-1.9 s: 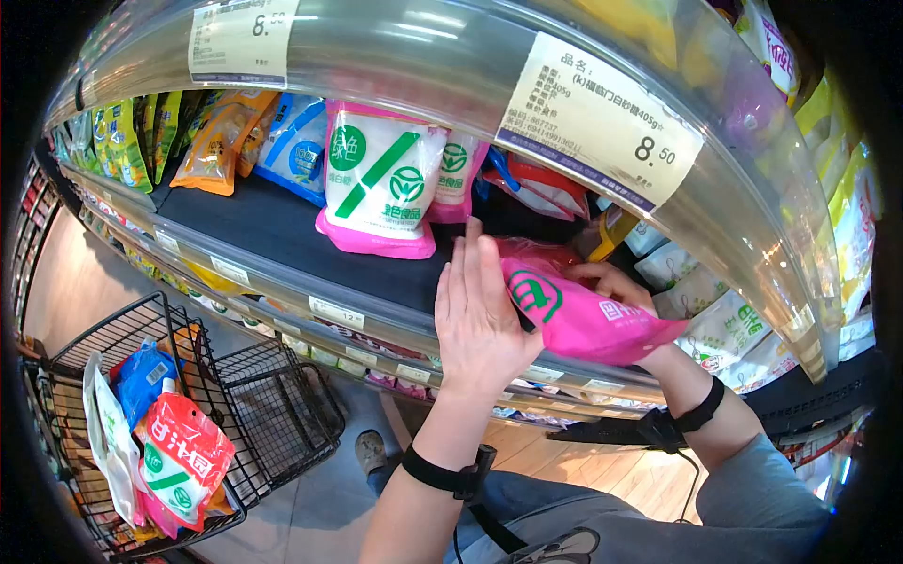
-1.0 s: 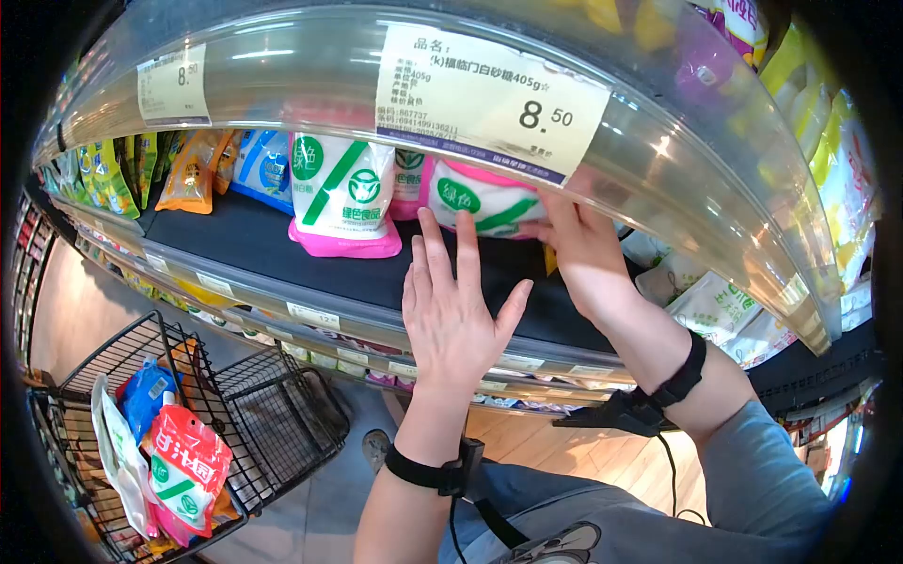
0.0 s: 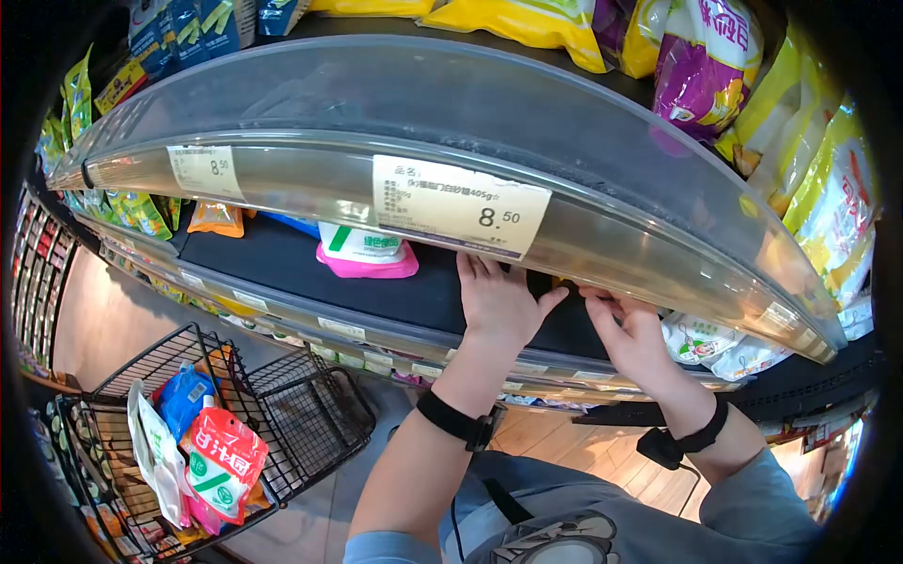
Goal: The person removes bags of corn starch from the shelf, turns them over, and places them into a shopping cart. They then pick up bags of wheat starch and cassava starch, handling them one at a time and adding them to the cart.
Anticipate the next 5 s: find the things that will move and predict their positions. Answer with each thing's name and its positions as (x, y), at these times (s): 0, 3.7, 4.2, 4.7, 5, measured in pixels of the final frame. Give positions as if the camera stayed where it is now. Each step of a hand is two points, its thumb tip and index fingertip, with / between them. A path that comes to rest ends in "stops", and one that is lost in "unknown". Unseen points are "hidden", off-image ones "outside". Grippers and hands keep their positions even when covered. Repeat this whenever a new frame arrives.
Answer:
left hand: (563, 287)/(521, 240) (393, 237)/(381, 212) (436, 264)/(422, 224) (560, 326)/(537, 278) (554, 310)/(515, 269)

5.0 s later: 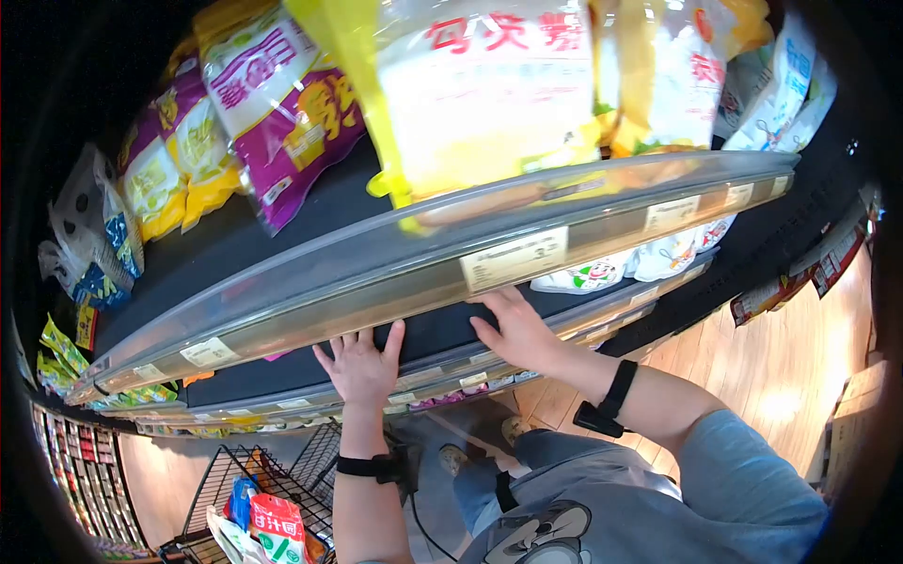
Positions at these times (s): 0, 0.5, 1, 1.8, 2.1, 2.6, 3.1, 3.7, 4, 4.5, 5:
white and green corn starch pouch: hidden hidden hidden hidden hidden (512, 278) (492, 290) (496, 275) (500, 268) (500, 280) (537, 376)
bunch of white and green corn starch pouches: (581, 275) (581, 275) (581, 275) (562, 271) (550, 270) (516, 285) (507, 286) (527, 271) (548, 261) (549, 277) (610, 408)
left hand: (400, 328)/(363, 310) (400, 334)/(363, 309) (500, 325)/(474, 274) (565, 278)/(531, 233) (555, 282)/(529, 241) (520, 315)/(495, 274) (509, 331)/(489, 298) (516, 325)/(475, 291) (508, 318)/(467, 278) (522, 336)/(483, 292) (506, 349)/(505, 336)
right hand: (480, 322)/(475, 297) (571, 333)/(566, 316) (626, 278)/(661, 241) (599, 252)/(626, 210) (578, 266)/(591, 219) (572, 283)/(558, 255) (555, 315)/(540, 268) (549, 296)/(538, 274) (566, 267)/(553, 263) (564, 303)/(554, 274) (578, 361)/(565, 340)

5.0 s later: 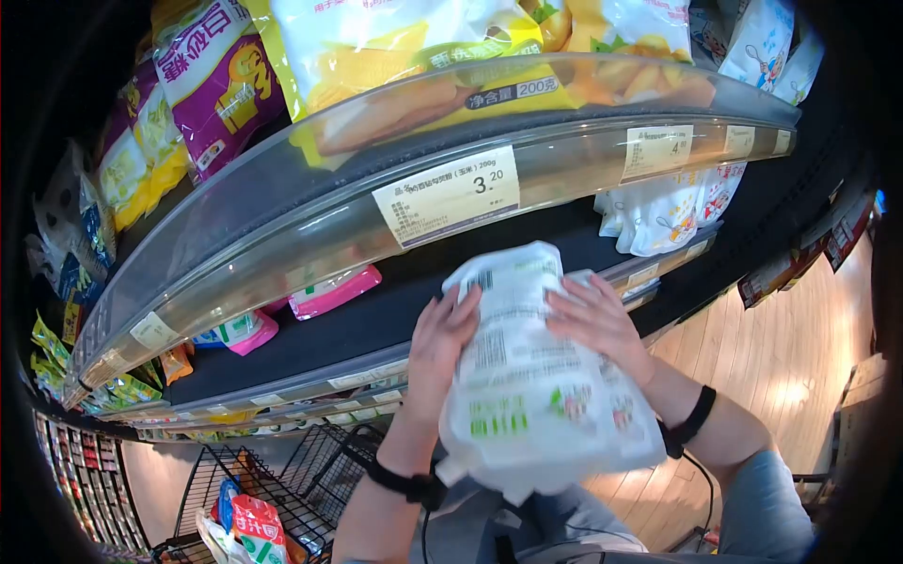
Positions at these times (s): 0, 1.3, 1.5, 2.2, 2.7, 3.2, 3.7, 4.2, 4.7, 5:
white and green corn starch pouch: (516, 364) (429, 486) (432, 486) (447, 479) (460, 472) (407, 494) (406, 489) (410, 489) (436, 469) (441, 463)
bunch of white and green corn starch pouches: (607, 402) (486, 468) (496, 459) (575, 433) (581, 426) (579, 424) (555, 434) (542, 438) (498, 448) (500, 464)
left hand: (480, 334)/(476, 318) (475, 517)/(467, 493) (446, 513)/(448, 493) (437, 505)/(442, 489) (448, 500)/(455, 481) (425, 492)/(447, 494) (435, 500)/(438, 503) (426, 498)/(448, 497) (453, 500)/(463, 485) (481, 522)/(467, 489)
right hand: (566, 346)/(547, 321) (521, 471)/(518, 461) (533, 457)/(522, 446) (573, 439)/(563, 464) (584, 428)/(570, 460) (581, 431)/(570, 456) (570, 438)/(562, 462) (561, 441)/(541, 468) (527, 450)/(523, 445) (538, 464)/(540, 444)

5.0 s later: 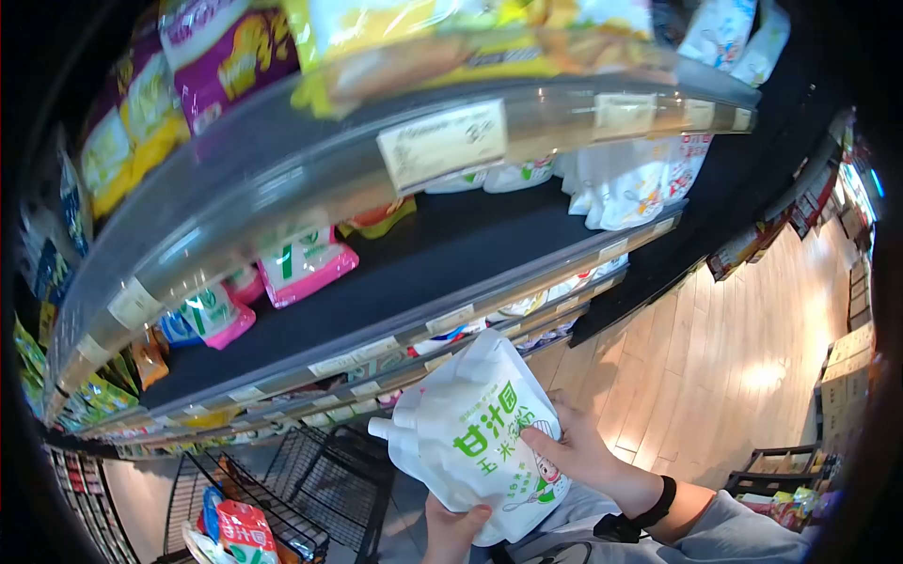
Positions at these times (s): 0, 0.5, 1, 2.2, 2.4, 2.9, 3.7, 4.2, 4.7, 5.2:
white and green corn starch pouch: (430, 440) (496, 320) hidden (486, 304) (424, 406) outside outside stops
bunch of white and green corn starch pouches: (490, 437) (549, 321) (532, 228) (575, 257) (420, 290) outside (171, 537) stops
left hand: (476, 500)/(457, 469) (524, 384)/(483, 336) (489, 218)/(458, 191) (456, 311)/(446, 279) (394, 426)/(370, 397) outside outside outside unknown
right hand: (528, 433)/(527, 415) (597, 339)/(580, 311) (562, 184)/(552, 163) (523, 269)/(514, 257) (464, 347)/(453, 333) outside (211, 547)/(197, 539) (232, 557)/(228, 551) outside outside/(171, 563)

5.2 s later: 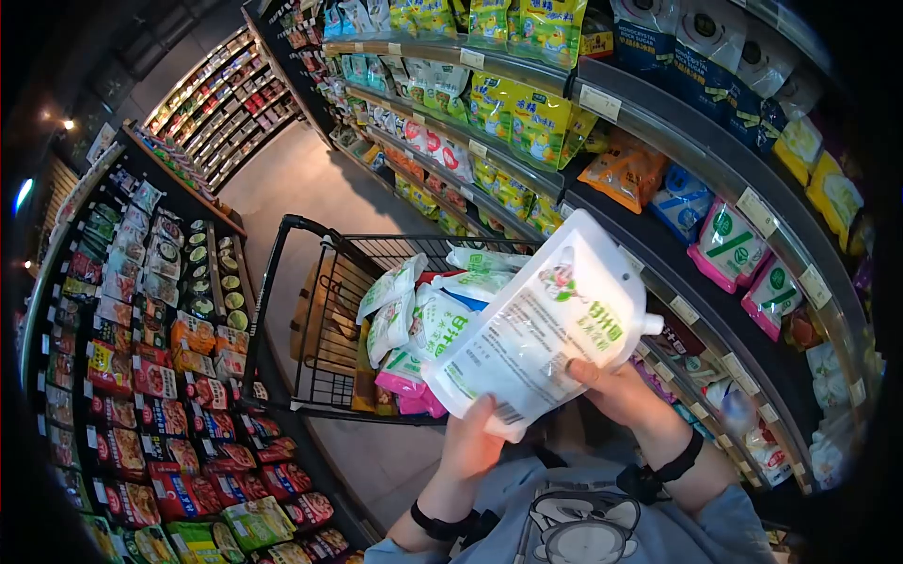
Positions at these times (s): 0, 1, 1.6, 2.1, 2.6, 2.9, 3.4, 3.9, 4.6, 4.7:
white and yellow wheat starch pouch: hidden (827, 457) (827, 457) (827, 458) (819, 455) (812, 471) (812, 472) (803, 469) (803, 487) (803, 488)

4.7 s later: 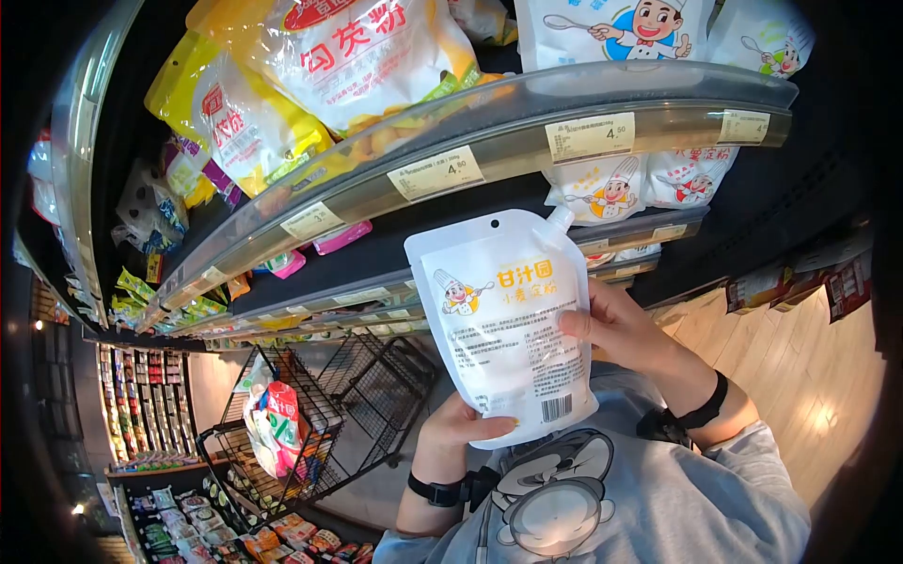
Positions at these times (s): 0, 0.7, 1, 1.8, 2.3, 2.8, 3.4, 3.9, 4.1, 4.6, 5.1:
white and yellow wheat starch pouch: (505, 324) (509, 322) (507, 318) (481, 316) (397, 334) (416, 340) (402, 387) (355, 468) (324, 514) (304, 529) (260, 491)
white and yellow wheat starch pouch: (598, 189) (598, 189) (598, 189) (586, 197) (509, 245) (587, 280) (532, 310) (404, 423) (342, 491) (299, 517) (251, 462)
left hand: (509, 427)/(522, 362) (504, 422)/(526, 349) (503, 417)/(519, 346) (489, 400)/(485, 339) (418, 403)/(406, 349) (429, 416)/(421, 358) (415, 464)/(406, 411) (372, 525)/(366, 492) (339, 546)/(343, 520) (309, 547)/(312, 527) (262, 509)/(264, 494)
right hand: (565, 320)/(544, 293) (559, 306)/(544, 290) (560, 299)/(544, 285) (605, 190)/(632, 168) (562, 231)/(576, 236) (581, 283)/(576, 319) (525, 302)/(523, 368) (382, 446)/(390, 451) (327, 501)/(332, 491) (287, 531)/(294, 515) (240, 470)/(242, 461)

